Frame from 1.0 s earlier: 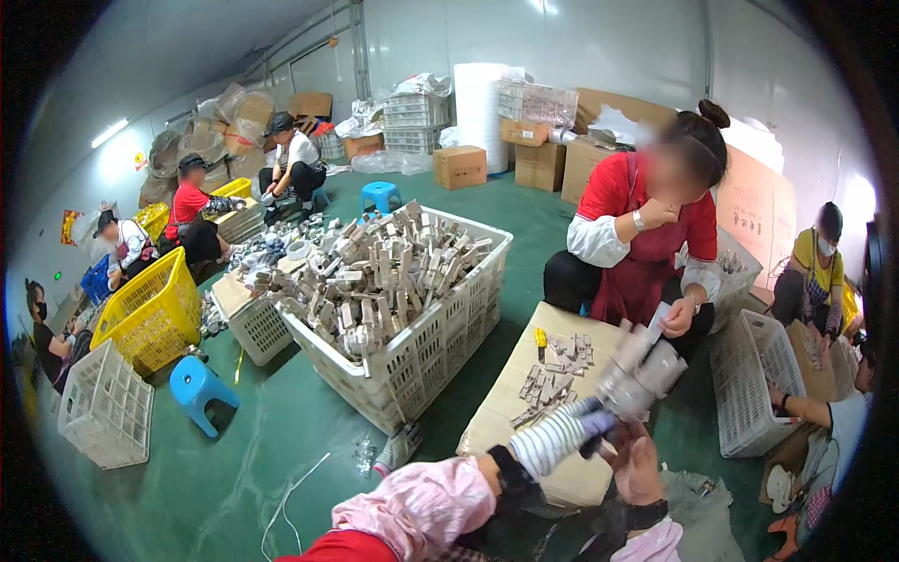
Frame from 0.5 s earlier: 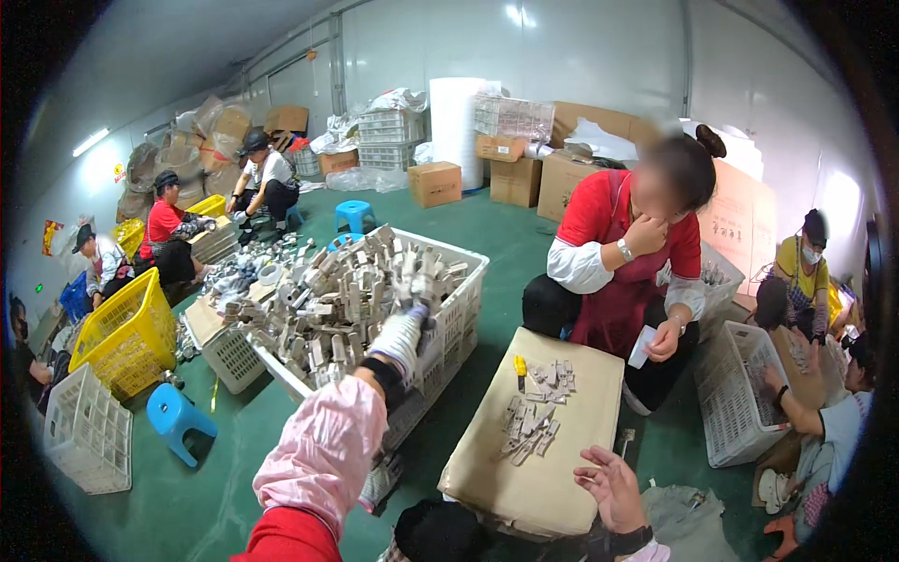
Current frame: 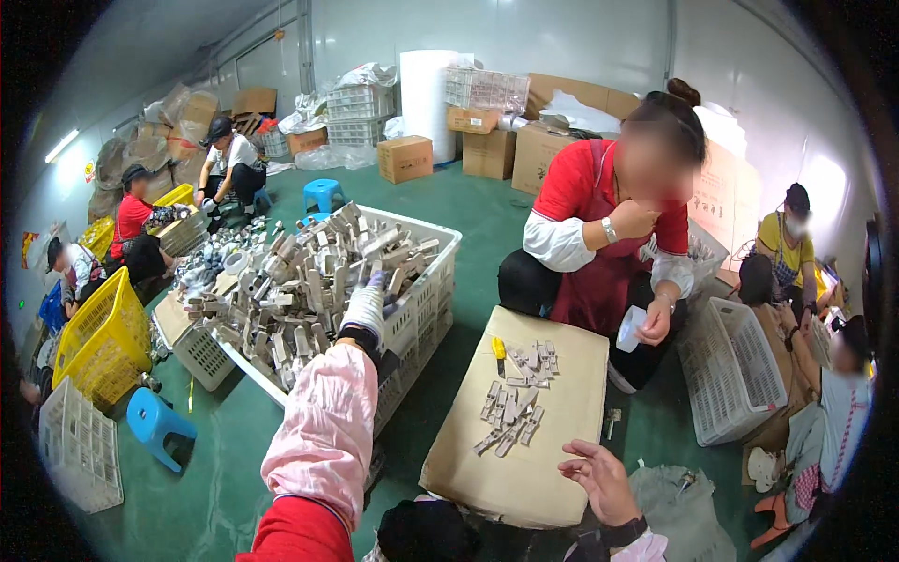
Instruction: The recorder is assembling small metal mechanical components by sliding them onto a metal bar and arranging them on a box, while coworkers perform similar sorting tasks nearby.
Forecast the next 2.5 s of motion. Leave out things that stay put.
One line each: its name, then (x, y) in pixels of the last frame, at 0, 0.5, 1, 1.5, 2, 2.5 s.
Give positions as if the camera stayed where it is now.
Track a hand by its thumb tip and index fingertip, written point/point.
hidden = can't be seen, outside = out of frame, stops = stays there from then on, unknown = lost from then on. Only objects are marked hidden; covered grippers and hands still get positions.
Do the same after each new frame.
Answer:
left hand: (381, 267)/(381, 271) (385, 288)/(379, 285) (470, 311)/(478, 320) (608, 338)/(602, 358) (620, 344)/(620, 366) (604, 391)/(604, 398)
right hand: (596, 456)/(576, 444) (593, 467)/(576, 451) (574, 467)/(557, 452) (608, 449)/(586, 449) (614, 457)/(589, 459) (636, 452)/(612, 460)

